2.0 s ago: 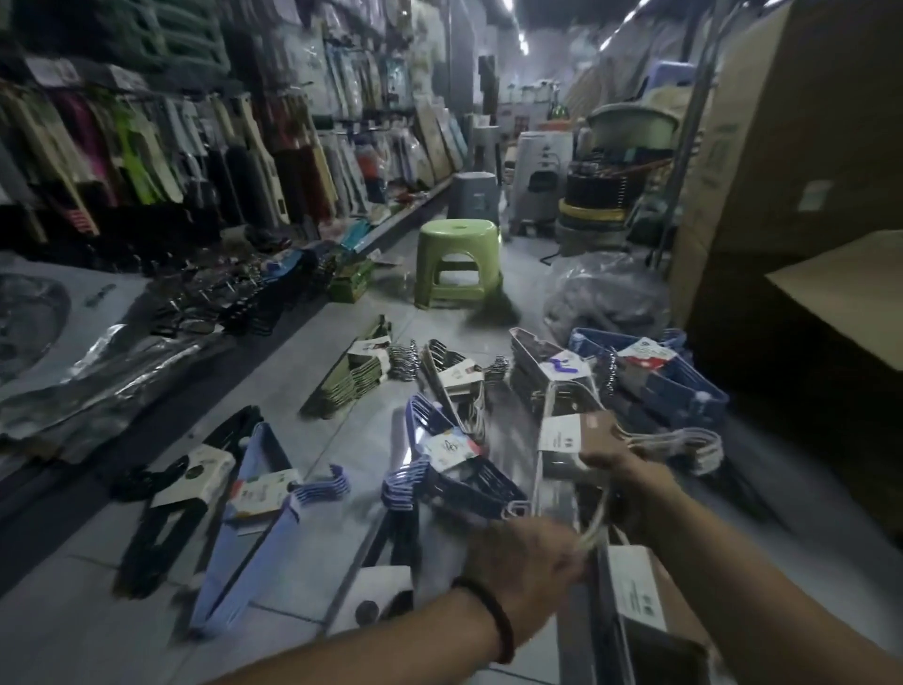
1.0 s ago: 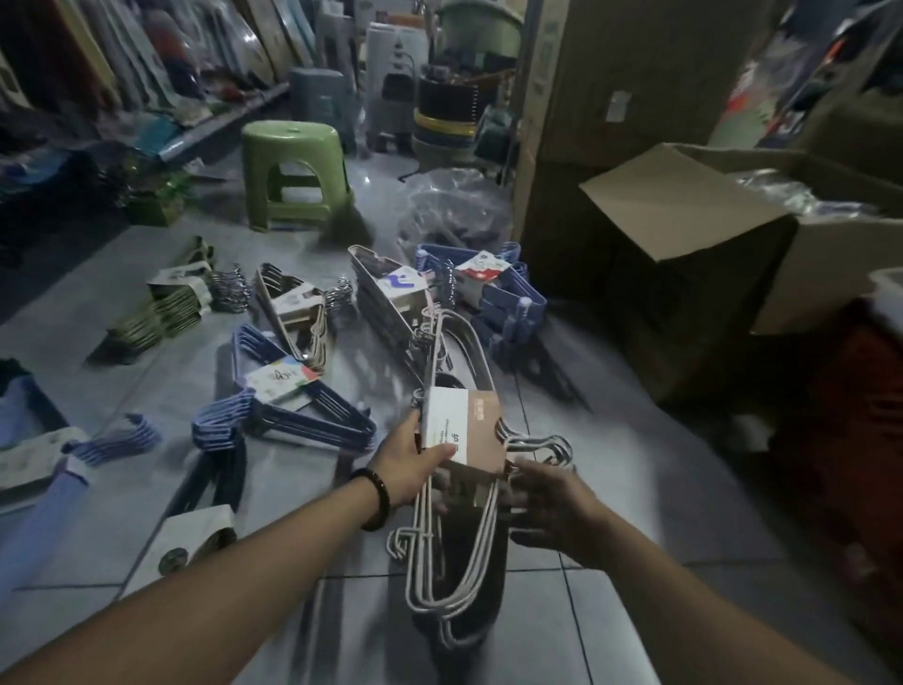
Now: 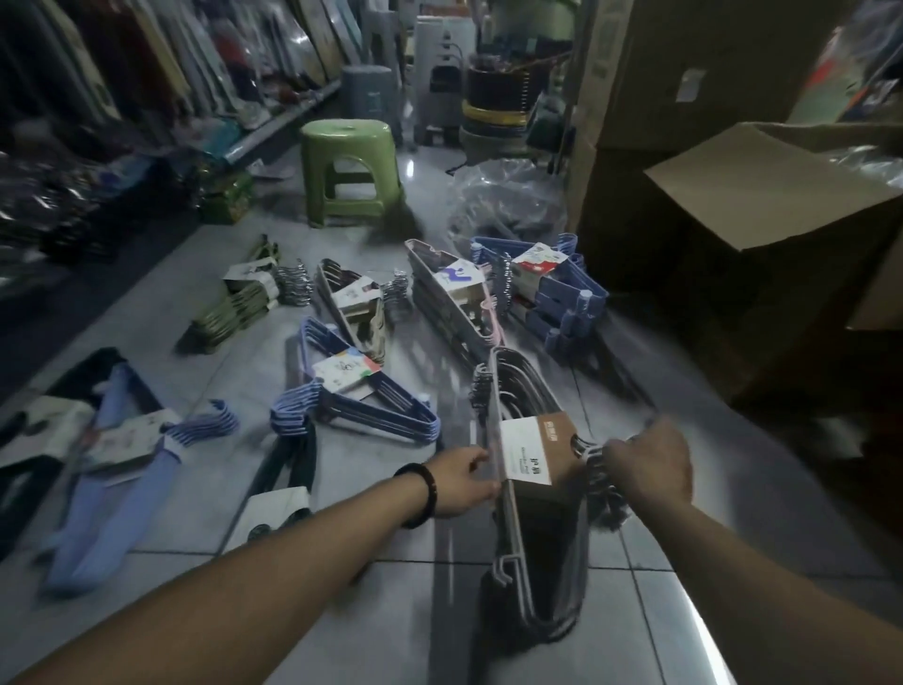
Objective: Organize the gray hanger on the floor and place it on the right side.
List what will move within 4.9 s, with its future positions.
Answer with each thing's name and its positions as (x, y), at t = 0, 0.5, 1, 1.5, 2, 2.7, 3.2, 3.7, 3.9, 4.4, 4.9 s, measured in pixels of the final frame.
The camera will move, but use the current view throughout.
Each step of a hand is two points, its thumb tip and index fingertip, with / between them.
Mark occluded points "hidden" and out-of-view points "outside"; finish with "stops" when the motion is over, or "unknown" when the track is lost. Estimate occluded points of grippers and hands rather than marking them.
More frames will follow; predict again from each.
gray hanger bundle with brown and white label: (539, 459) (503, 447) stops
dark green hanger bundle: (271, 516) (248, 545) (298, 594) (358, 589) (339, 586) stops
blue hanger bundle: (347, 374) (347, 374) (347, 374) (355, 399) (326, 395) (171, 427) (218, 494) (220, 494) (201, 505) stops
blue hanger bundle: (127, 445) (127, 445) (127, 445) (127, 445) (127, 445) (127, 445) (127, 445) (127, 445) (124, 450) (86, 404) (101, 361)
left hand: (499, 485)/(495, 453) (241, 530)/(223, 501) (306, 544)/(294, 551) (350, 539)/(357, 517) (261, 463)/(268, 463) (171, 443)/(189, 411) (209, 504)/(217, 475) (129, 531)/(117, 509) (118, 520)/(114, 513) (39, 446)/(53, 440) outside
right hand: (611, 445)/(640, 439) (316, 535)/(335, 500) (361, 594)/(384, 576) (307, 444)/(367, 453) (305, 433)/(321, 437) (229, 361)/(223, 382) (299, 488)/(313, 512) (328, 509)/(339, 508) (324, 499)/(330, 497) (238, 421)/(257, 391) (196, 356)/(184, 269)

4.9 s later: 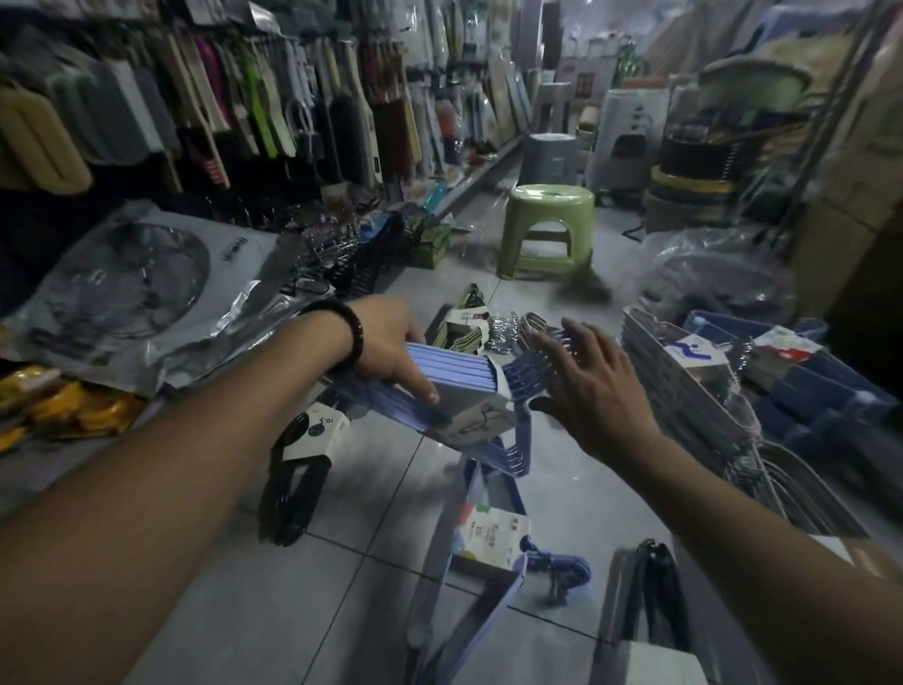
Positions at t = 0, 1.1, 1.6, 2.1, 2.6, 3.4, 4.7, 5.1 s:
dark green hanger bundle: (660, 657) (660, 657) (660, 657) (660, 657) (660, 657) (660, 657) (660, 657) outside
dark green hanger bundle: (313, 438) (313, 438) (313, 438) (316, 435) (339, 425) (685, 444) outside outside
blue hanger bundle: (459, 403) (490, 520) stops
left hand: (440, 400)/(410, 378) (468, 556)/(467, 514) (404, 518)/(408, 521) (318, 512)/(307, 494) (341, 455)/(314, 462) (655, 551)/(631, 556) outside outside
right hand: (533, 412)/(539, 335) (568, 558)/(575, 563) (526, 499)/(544, 485) (420, 480)/(431, 468) (480, 491)/(485, 492) (813, 483)/(786, 510) outside outside

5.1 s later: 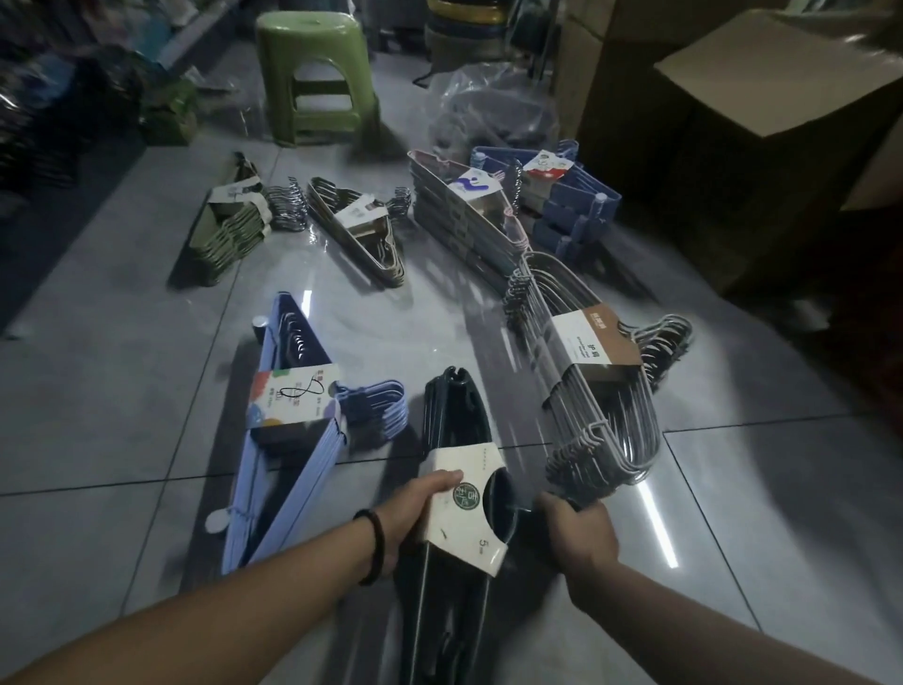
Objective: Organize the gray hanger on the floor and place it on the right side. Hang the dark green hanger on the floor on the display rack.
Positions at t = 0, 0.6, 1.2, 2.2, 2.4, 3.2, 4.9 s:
dark green hanger bundle: (460, 525) (366, 617) hidden hidden hidden outside outside
dark green hanger bundle: (466, 506) (382, 598) hidden hidden hidden outside outside
left hand: (462, 480)/(467, 501) (380, 562)/(368, 535) unknown
right hand: (534, 495)/(550, 498) (513, 477)/(562, 499) unknown

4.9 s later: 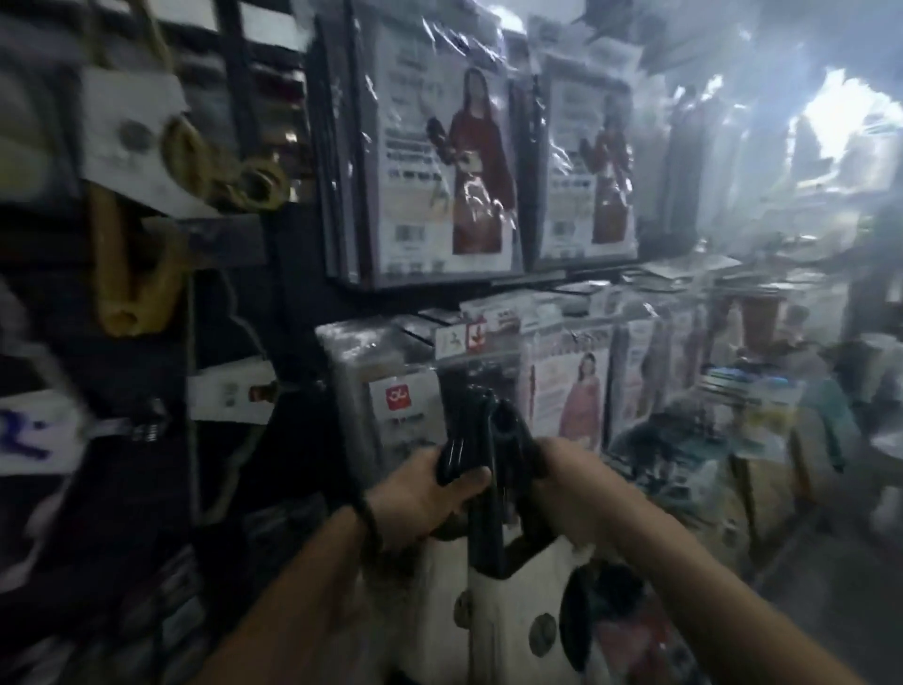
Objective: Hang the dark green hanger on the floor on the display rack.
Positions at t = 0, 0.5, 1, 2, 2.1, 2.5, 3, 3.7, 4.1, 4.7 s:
dark green hanger bundle: (444, 600) (20, 659) outside outside outside outside outside (110, 88) (134, 127) (127, 123)
dark green hanger bundle: (529, 614) (343, 548) (67, 319) (147, 78) (154, 88) (170, 153) (139, 95) hidden hidden hidden
left hand: (487, 462)/(486, 474) (113, 446)/(102, 433) outside outside outside outside outside outside (102, 22)/outside outside
right hand: (519, 475)/(514, 485) (270, 398)/(269, 373) (36, 54)/(65, 83) outside outside (150, 31)/(167, 28) outside outside outside outside

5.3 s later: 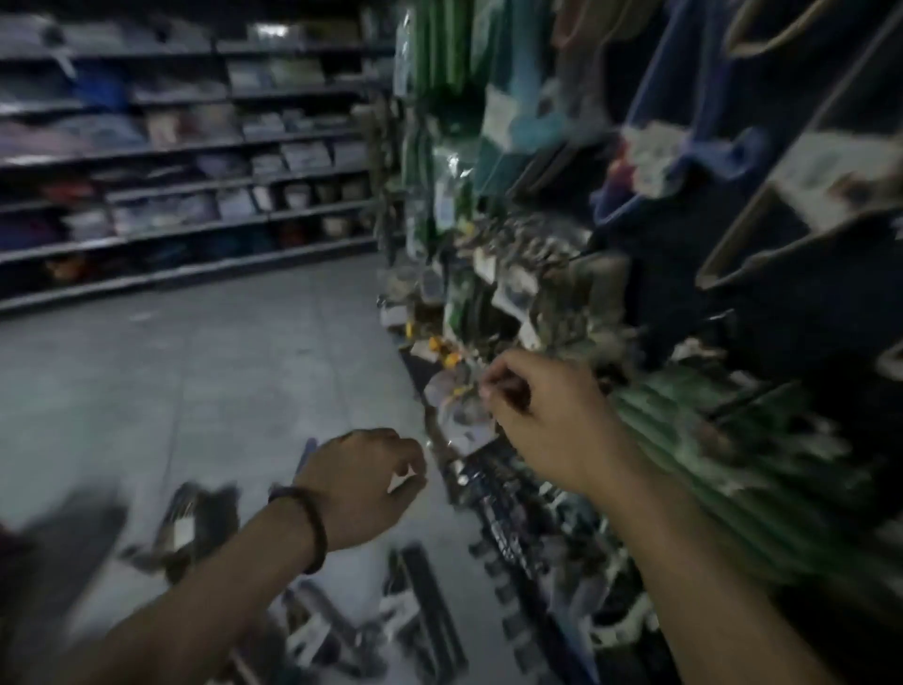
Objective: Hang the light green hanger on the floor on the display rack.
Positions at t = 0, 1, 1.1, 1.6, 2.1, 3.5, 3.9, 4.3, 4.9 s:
light green hanger bundle: (399, 610) (399, 610) (399, 610) (399, 607) (380, 567) (355, 357) (511, 410) outside hidden
light green hanger bundle: (399, 616) (399, 616) (399, 616) (401, 611) (383, 574) (355, 365) (504, 415) outside outside
left hand: (432, 469)/(429, 473) (399, 628)/(395, 636) (401, 624)/(395, 635) (401, 626)/(401, 633) (373, 593)/(365, 586) (306, 261)/(345, 285) (515, 292)/(502, 296) outside unknown
right hand: (485, 390)/(486, 394) (419, 625)/(420, 621) (420, 626)/(421, 623) (424, 629)/(426, 627) (389, 611)/(394, 609) (352, 345)/(376, 330) (577, 388)/(602, 461) outside unknown

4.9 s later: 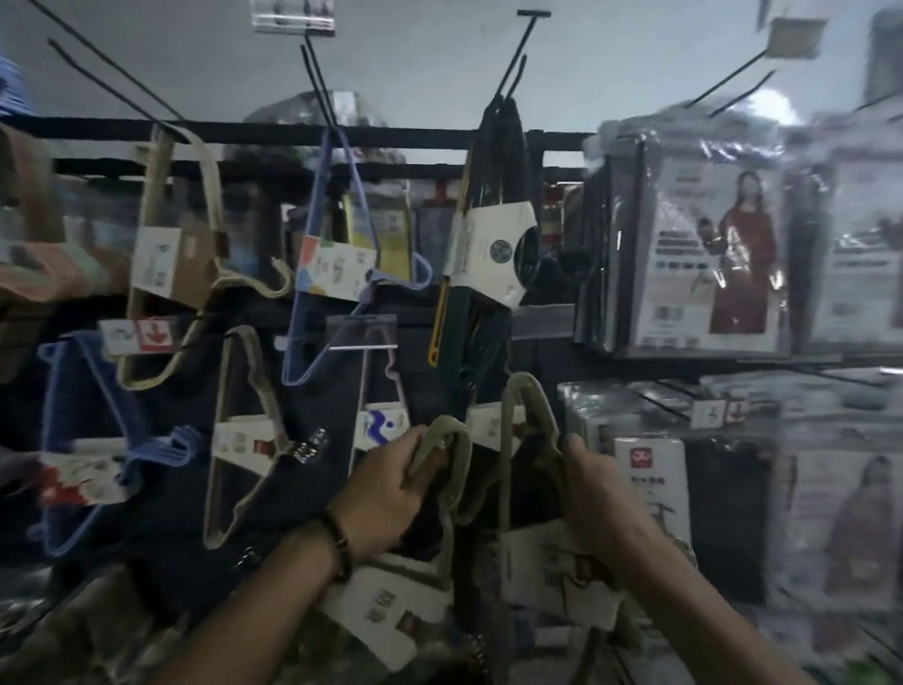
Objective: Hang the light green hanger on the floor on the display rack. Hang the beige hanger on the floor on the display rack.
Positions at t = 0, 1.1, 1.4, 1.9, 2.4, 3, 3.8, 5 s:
light green hanger bundle: (557, 572) (540, 462) (519, 443) (506, 428) (512, 426) (522, 424) hidden hidden
light green hanger bundle: (388, 610) (431, 526) (447, 525) (452, 514) (516, 510) (542, 476) (522, 437) hidden
left hand: (446, 448)/(454, 449) (504, 409)/(513, 366) (492, 402)/(499, 411) (476, 391)/(484, 402) (517, 373)/(518, 381) (511, 401)/(509, 336) (516, 442)/(514, 413) unknown
right hand: (549, 467)/(555, 464) (539, 384)/(547, 388) (522, 364)/(516, 377) (511, 366)/(521, 378) (523, 444)/(525, 425) (544, 392)/(555, 393) (518, 376)/(525, 383) unknown

